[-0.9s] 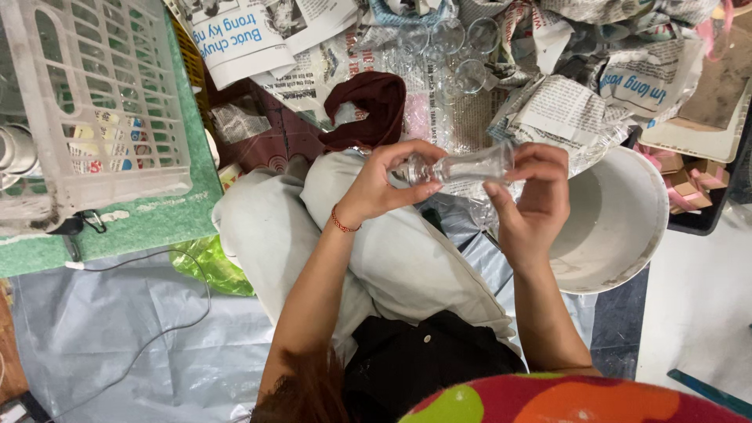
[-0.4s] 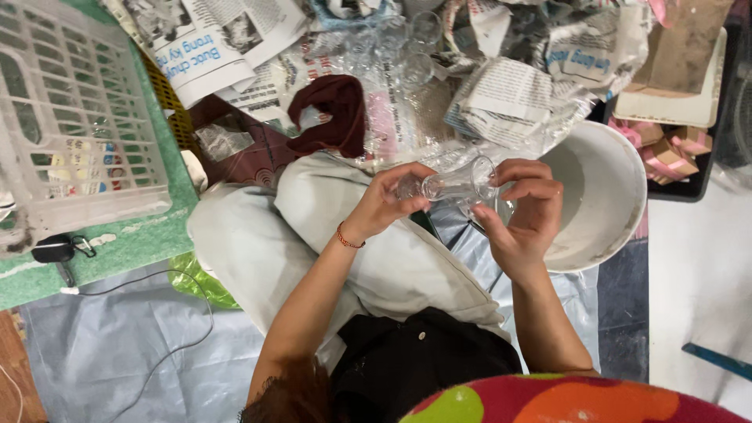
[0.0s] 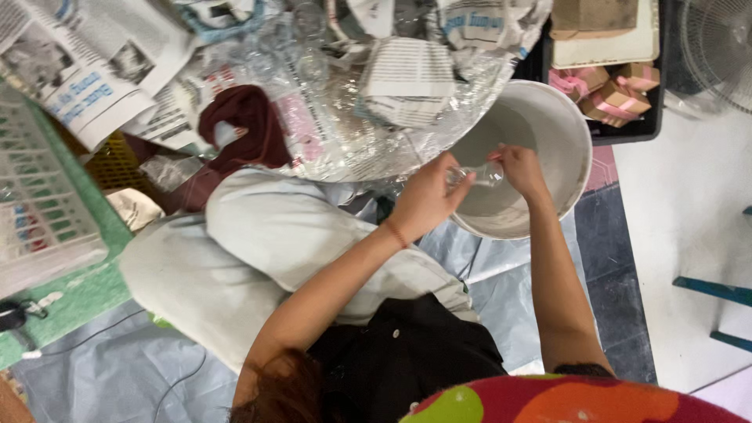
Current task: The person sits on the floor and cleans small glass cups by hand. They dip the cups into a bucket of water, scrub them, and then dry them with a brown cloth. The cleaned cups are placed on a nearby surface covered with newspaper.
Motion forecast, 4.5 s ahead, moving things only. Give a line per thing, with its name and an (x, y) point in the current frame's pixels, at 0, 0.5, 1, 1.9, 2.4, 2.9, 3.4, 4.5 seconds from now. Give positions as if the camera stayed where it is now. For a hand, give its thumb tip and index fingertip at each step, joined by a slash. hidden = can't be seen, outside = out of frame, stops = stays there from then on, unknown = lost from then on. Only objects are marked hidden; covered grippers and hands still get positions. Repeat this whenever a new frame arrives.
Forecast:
small clear glass cup: (477, 175) (466, 157) (486, 153) (496, 149) (488, 156) (489, 153) (491, 147) (491, 160)
left hand: (471, 179)/(454, 175) (455, 159)/(447, 143) (469, 131)/(473, 141) (489, 135)/(495, 128) (481, 145)/(487, 139) (485, 141)/(487, 140) (485, 136)/(487, 145) (475, 139)/(482, 150)
right hand: (501, 141)/(492, 156) (496, 138)/(483, 146) (521, 121)/(506, 130) (515, 134)/(504, 133) (486, 149)/(486, 140) (491, 147)/(488, 145) (485, 148)/(488, 154) (506, 142)/(497, 147)

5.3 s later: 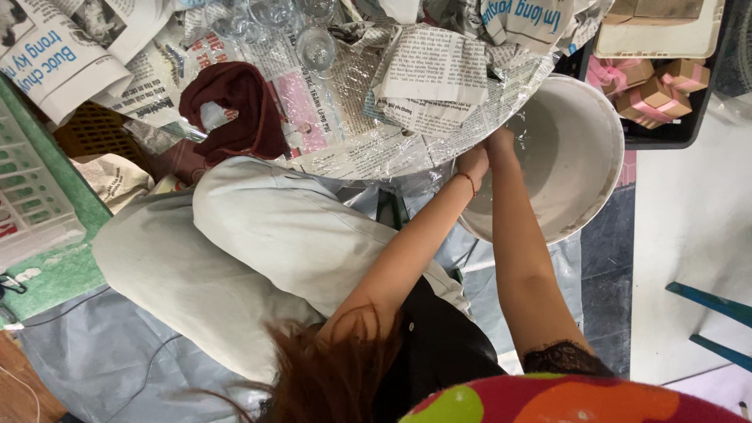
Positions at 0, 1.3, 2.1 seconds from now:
right hand: (488, 112)/(482, 111) (509, 126)/(501, 125) (518, 118)/(504, 122)

